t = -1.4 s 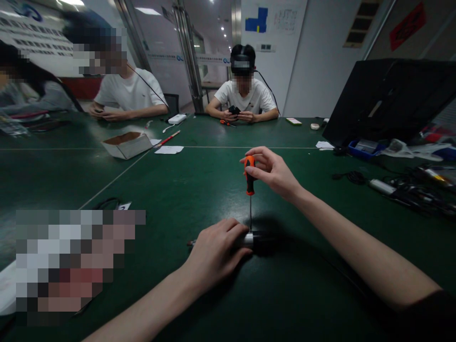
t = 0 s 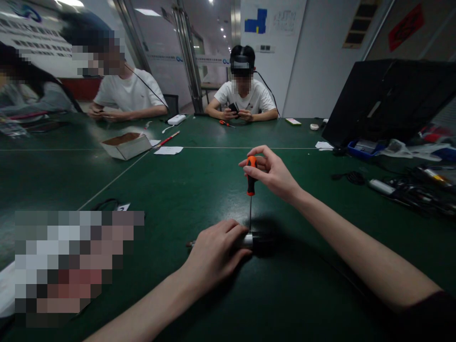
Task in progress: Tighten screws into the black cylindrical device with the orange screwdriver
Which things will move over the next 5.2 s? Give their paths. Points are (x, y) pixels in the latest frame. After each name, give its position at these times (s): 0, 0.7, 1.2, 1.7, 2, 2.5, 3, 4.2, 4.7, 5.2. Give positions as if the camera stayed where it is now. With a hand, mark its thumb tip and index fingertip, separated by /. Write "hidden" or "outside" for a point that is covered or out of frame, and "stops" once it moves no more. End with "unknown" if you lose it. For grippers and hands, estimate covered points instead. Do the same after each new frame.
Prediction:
orange and black screwdriver: (252, 185) (252, 186) (250, 184) (249, 186) (250, 189) (251, 186) (256, 180) (308, 263) (417, 237) (389, 207)
black and silver corded cylindrical device: (244, 241) (244, 242) (244, 241) (244, 242) (243, 244) (244, 242) (244, 243) (265, 262) (382, 216) (392, 193)
left hand: (244, 250)/(247, 237) (244, 249)/(248, 236) (244, 249)/(247, 237) (244, 250)/(247, 237) (244, 253)/(246, 239) (247, 247)/(249, 238) (247, 248)/(249, 237) (254, 269)/(263, 245) (250, 259)/(258, 240) (248, 253)/(253, 238)
right hand: (242, 170)/(249, 159) (243, 169)/(249, 159) (242, 170)/(251, 158) (242, 172)/(245, 158) (245, 181)/(241, 166) (246, 177)/(243, 161) (252, 168)/(251, 156) (297, 277)/(295, 261) (398, 228)/(407, 239) (371, 204)/(369, 204)

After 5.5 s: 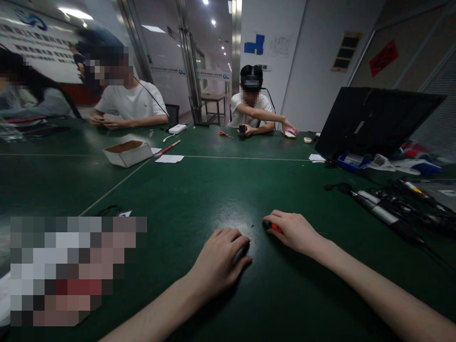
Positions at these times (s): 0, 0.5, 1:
orange and black screwdriver: (275, 228) (261, 240) (262, 248)
left hand: (248, 258)/(251, 244) (245, 253)/(249, 245) (242, 244)/(249, 247)
right hand: (270, 230)/(263, 223) (259, 238)/(254, 237) (249, 246)/(247, 243)

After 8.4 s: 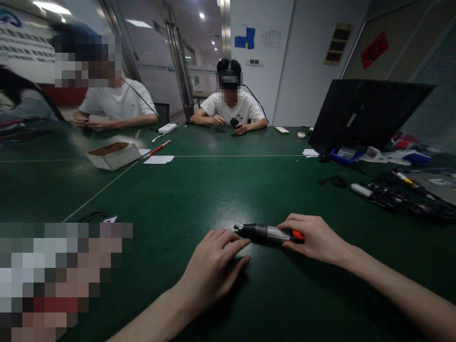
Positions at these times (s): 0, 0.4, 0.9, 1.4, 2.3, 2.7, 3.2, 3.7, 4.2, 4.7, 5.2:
orange and black screwdriver: (297, 236) (257, 256) (255, 239) (276, 205) (274, 220) (261, 222) (262, 213) (254, 228) (251, 233) (251, 254) (254, 226)
black and silver corded cylindrical device: (274, 235) (234, 256) (228, 254) (232, 255) (231, 259) (233, 255) stops
left hand: (243, 255)/(252, 244) (236, 265)/(246, 242) (232, 261)/(238, 243) (237, 255)/(246, 254) (238, 265)/(247, 259) (238, 259)/(248, 261) (240, 259)/(250, 251) (240, 258)/(246, 262) (242, 257)/(247, 259) stops
right hand: (287, 243)/(278, 232) (245, 266)/(242, 252) (235, 256)/(233, 243) (243, 221)/(246, 223) (263, 203)/(277, 222) (258, 251)/(256, 225) (253, 230)/(254, 215) (245, 257)/(244, 234) (241, 264)/(240, 240) (238, 282)/(236, 257) (247, 239)/(241, 232)

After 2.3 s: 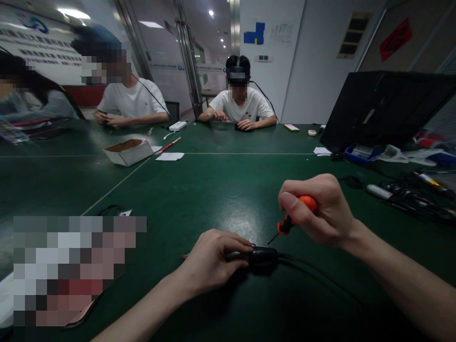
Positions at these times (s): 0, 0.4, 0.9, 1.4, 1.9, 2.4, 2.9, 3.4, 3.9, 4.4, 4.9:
orange and black screwdriver: (291, 219) (276, 221) (278, 212) (269, 228) (265, 232) (266, 254) (269, 226) (265, 234) (259, 242) (253, 251) (258, 237)
left hand: (248, 264)/(257, 258) (248, 257)/(258, 260) (250, 257)/(260, 250) stops
right hand: (279, 201)/(294, 222) (274, 252)/(271, 224) (270, 230)/(269, 214) (260, 258)/(258, 233) (256, 264)/(254, 239) (252, 283)/(250, 257) (261, 239)/(255, 230) (258, 245)/(255, 240) (256, 260)/(251, 255) (249, 264)/(246, 249) (255, 246)/(250, 235)

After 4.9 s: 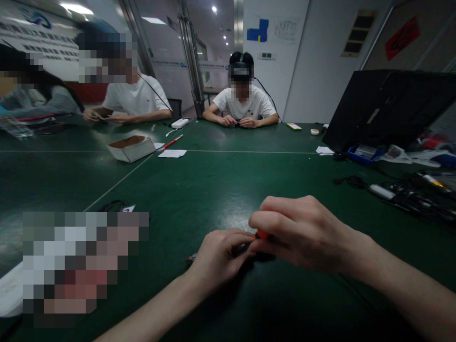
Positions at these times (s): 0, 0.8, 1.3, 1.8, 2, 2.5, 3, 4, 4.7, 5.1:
orange and black screwdriver: (261, 234) (265, 220) (269, 221) (268, 225) (271, 218) (270, 218) (270, 212) (269, 206) (270, 217) (274, 218)
right hand: (258, 242)/(253, 231) (266, 229)/(250, 214) (269, 231)/(257, 218) (265, 235)/(262, 221) (274, 229)/(260, 216) (265, 225)/(259, 215) (268, 221)/(259, 206) (267, 235)/(251, 221) (268, 229)/(258, 212) (262, 227)/(272, 218)

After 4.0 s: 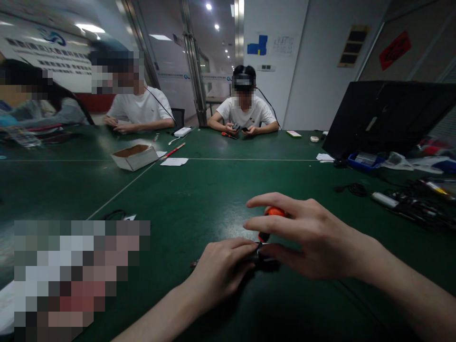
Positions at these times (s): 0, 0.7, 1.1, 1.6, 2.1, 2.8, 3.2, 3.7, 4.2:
orange and black screwdriver: (271, 218) (272, 229) (276, 230) (277, 230) (275, 223) (282, 230) (279, 221) (277, 238) (275, 244)
right hand: (269, 247)/(253, 233) (270, 242)/(259, 224) (264, 239)/(274, 230) (264, 239)/(273, 225) (270, 232)/(268, 221) (268, 241)/(282, 228) (272, 232)/(275, 221) (267, 247)/(274, 234) (268, 254)/(272, 241)

